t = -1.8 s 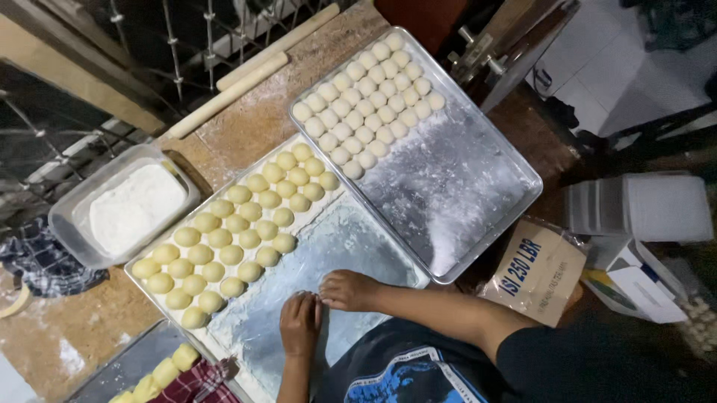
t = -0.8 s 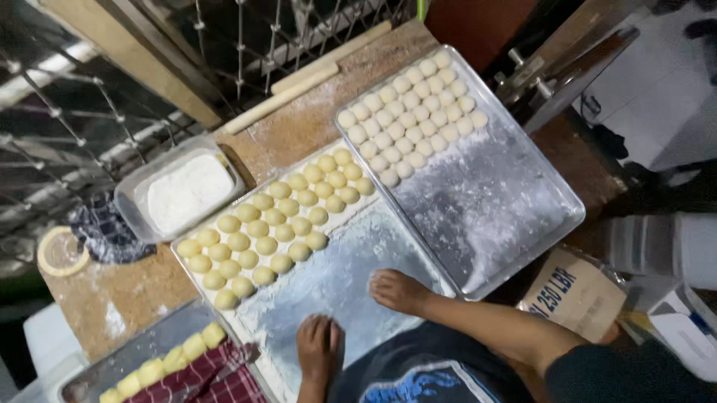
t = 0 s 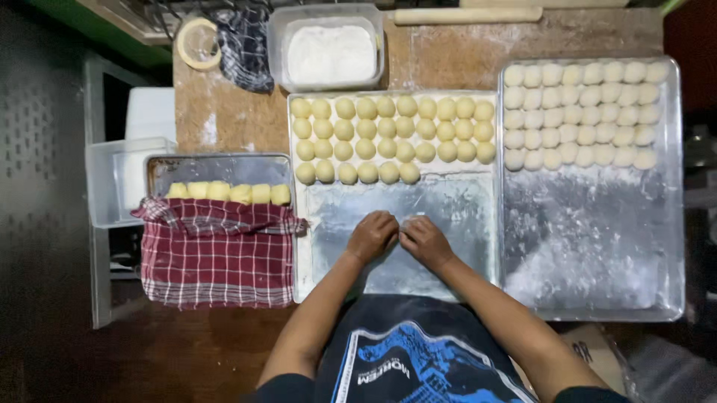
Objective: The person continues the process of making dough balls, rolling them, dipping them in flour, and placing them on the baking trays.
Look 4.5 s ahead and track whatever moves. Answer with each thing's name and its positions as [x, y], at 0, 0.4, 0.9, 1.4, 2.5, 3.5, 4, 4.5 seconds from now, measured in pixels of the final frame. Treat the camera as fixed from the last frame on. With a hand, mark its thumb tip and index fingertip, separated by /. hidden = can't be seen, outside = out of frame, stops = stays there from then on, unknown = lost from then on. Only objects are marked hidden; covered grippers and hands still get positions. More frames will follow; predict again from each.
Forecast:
round dough ball: hidden hidden [372, 250] [365, 250] [317, 72] [318, 71] [312, 68] [475, 239]
round dough ball: hidden hidden [427, 245] [422, 247] [335, 74] [333, 72] [351, 83] [569, 173]
left hand: [398, 243]/[393, 240] [394, 245]/[390, 241] [367, 254]/[368, 240] [371, 259]/[373, 247] [319, 79]/[318, 73] [320, 83]/[323, 72] [323, 78]/[319, 62] [486, 249]/[482, 242]
right hand: [402, 245]/[405, 245] [412, 258]/[416, 245] [428, 264]/[422, 242] [423, 258]/[415, 246] [330, 80]/[331, 76] [332, 81]/[326, 71] [346, 97]/[347, 81] [551, 191]/[559, 172]

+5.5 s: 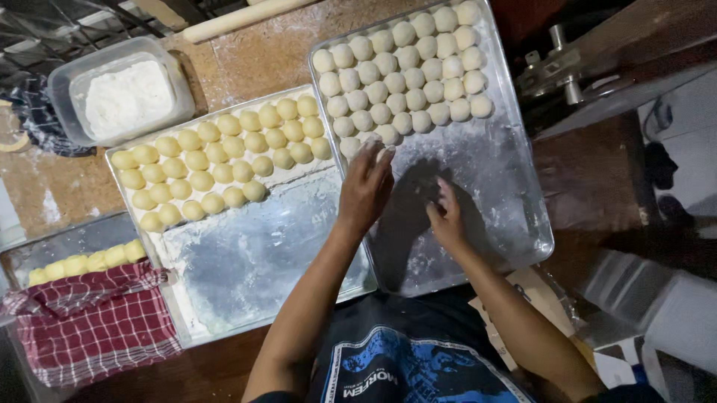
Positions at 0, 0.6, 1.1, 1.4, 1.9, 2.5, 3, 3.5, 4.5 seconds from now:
round dough ball: [371, 141] [376, 170] stops
yellow dough piece: [38, 276] [38, 276] [38, 276] [46, 278] [58, 279] [1, 271] [49, 301] [263, 278] hidden
yellow dough piece: [56, 271] [56, 271] [56, 271] [58, 275] [62, 281] [40, 260] [10, 251] [300, 263] [297, 243]
left hand: [386, 177]/[394, 160] [296, 265]/[289, 252] [112, 207]/[107, 196] [41, 264]/[45, 252] [70, 288]/[61, 276] outside [42, 306]/[44, 285] [270, 288]/[267, 273] [256, 263]/[252, 252]
right hand: [430, 211]/[443, 187] [387, 198]/[400, 174] [240, 189]/[233, 175] [95, 260]/[90, 255] [79, 291]/[75, 276] [40, 257]/[49, 250] [22, 250]/[19, 240] [302, 272]/[302, 254] [295, 253]/[292, 242]

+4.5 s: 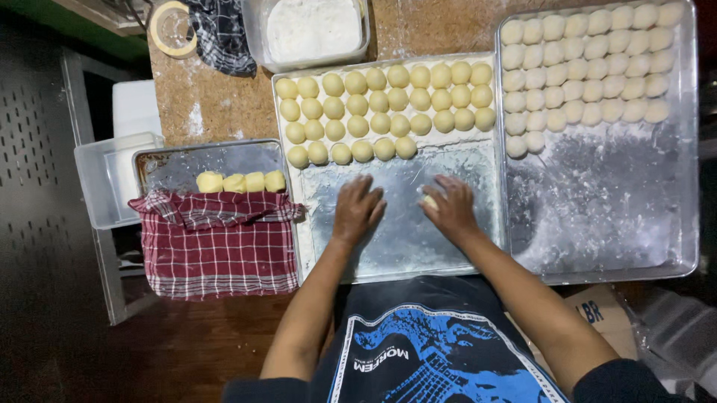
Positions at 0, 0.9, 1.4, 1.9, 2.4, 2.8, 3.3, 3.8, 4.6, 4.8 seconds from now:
left hand: [386, 214]/[384, 202] [383, 215]/[380, 207] [367, 221]/[364, 217] [363, 234]/[361, 230] [382, 228]/[381, 223] [382, 235]/[381, 233] [389, 215]/[385, 213] [371, 214]/[366, 213] [367, 226]/[363, 224] [393, 220]/[390, 217]
right hand: [421, 212]/[422, 201] [411, 216]/[414, 211] [419, 215]/[422, 212] [421, 230]/[428, 231] [406, 233]/[413, 234] [408, 235]/[413, 234] [394, 221]/[400, 222] [409, 209]/[413, 208] [418, 222]/[422, 221] [397, 223]/[400, 221]

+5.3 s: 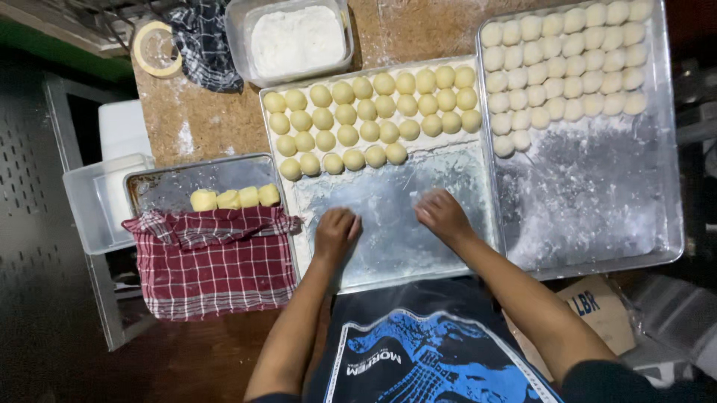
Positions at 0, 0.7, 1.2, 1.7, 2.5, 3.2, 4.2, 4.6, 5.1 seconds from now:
yellow dough piece: hidden hidden hidden hidden [353, 228] hidden [361, 225] [335, 173] [299, 103]
yellow dough piece: hidden hidden hidden hidden [423, 217] hidden [423, 216] [425, 218] [374, 164]
left hand: [365, 223]/[363, 222] [370, 219]/[367, 220] [377, 241]/[374, 239] [380, 218]/[378, 216] [376, 238]/[349, 218] [364, 237]/[362, 234] [360, 226]/[355, 209] [365, 236]/[370, 230] [316, 116]/[310, 100]
right hand: [410, 218]/[412, 215] [411, 212]/[414, 211] [409, 242]/[412, 242] [394, 226]/[394, 216] [411, 240]/[430, 215] [418, 230]/[422, 229] [426, 237]/[421, 212] [428, 234]/[424, 217] [375, 183]/[370, 164]

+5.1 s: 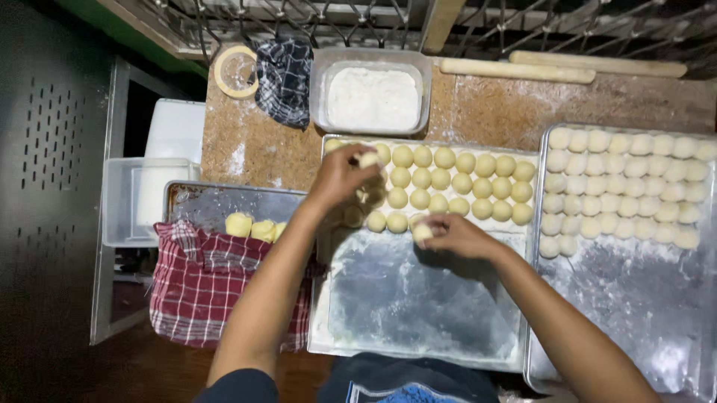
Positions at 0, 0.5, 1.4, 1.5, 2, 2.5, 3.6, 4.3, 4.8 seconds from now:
yellow dough piece: [369, 161] [370, 140] [373, 104] [373, 100] [370, 104] [372, 103] [414, 243] [640, 247] [604, 251]
yellow dough piece: [422, 232] [411, 190] [391, 116] [388, 103] [382, 103] [388, 110] [588, 253] stops
left hand: [383, 178]/[379, 160] [369, 114]/[366, 114] [369, 125]/[374, 115] [370, 123]/[373, 110] [366, 118]/[369, 107] [374, 119]/[376, 103] [425, 260]/[424, 251] [670, 276]/[696, 266] [567, 304]/[582, 292]
right hand: [420, 252]/[416, 229] [373, 125]/[378, 123] [388, 130]/[391, 123] [385, 124]/[387, 111] [381, 120]/[380, 104] [383, 122]/[379, 107] [590, 273]/[617, 266] [588, 291]/[594, 284] [583, 264]/[601, 250]

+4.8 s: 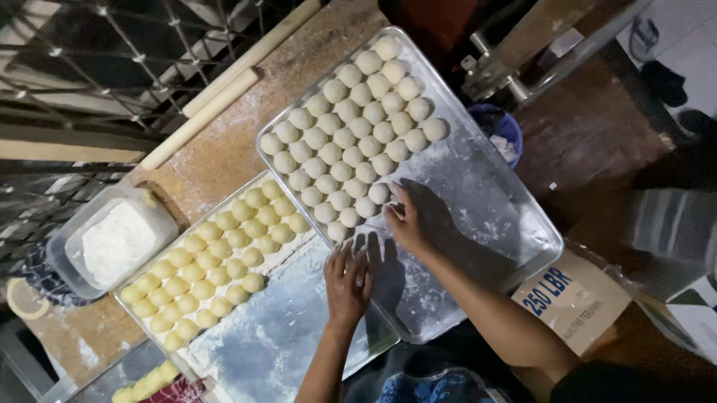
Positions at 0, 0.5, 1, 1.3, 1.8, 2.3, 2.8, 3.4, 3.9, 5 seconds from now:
yellow dough piece: [123, 396] [123, 396] [136, 394] [142, 384] outside [251, 363] [259, 360] [268, 355] [267, 363] hidden
yellow dough piece: [141, 388] [141, 388] [141, 388] [158, 384] [95, 394] [259, 318] [290, 306] [310, 322] [316, 320] hidden
left hand: [367, 272]/[366, 256] [202, 346]/[195, 342] outside/[120, 395] [145, 398]/[133, 389] outside [253, 380]/[245, 360] [270, 334]/[261, 324] [269, 362]/[265, 355] [279, 373]/[275, 367] [260, 362]/[256, 359]
right hand: [385, 211]/[393, 186] [372, 204]/[371, 196] [152, 389]/[141, 386] [173, 393]/[157, 381] [97, 399]/[100, 393] [264, 330]/[255, 313] [288, 315]/[283, 303] [310, 328]/[302, 325] [318, 344]/[318, 338] [317, 320]/[320, 313]

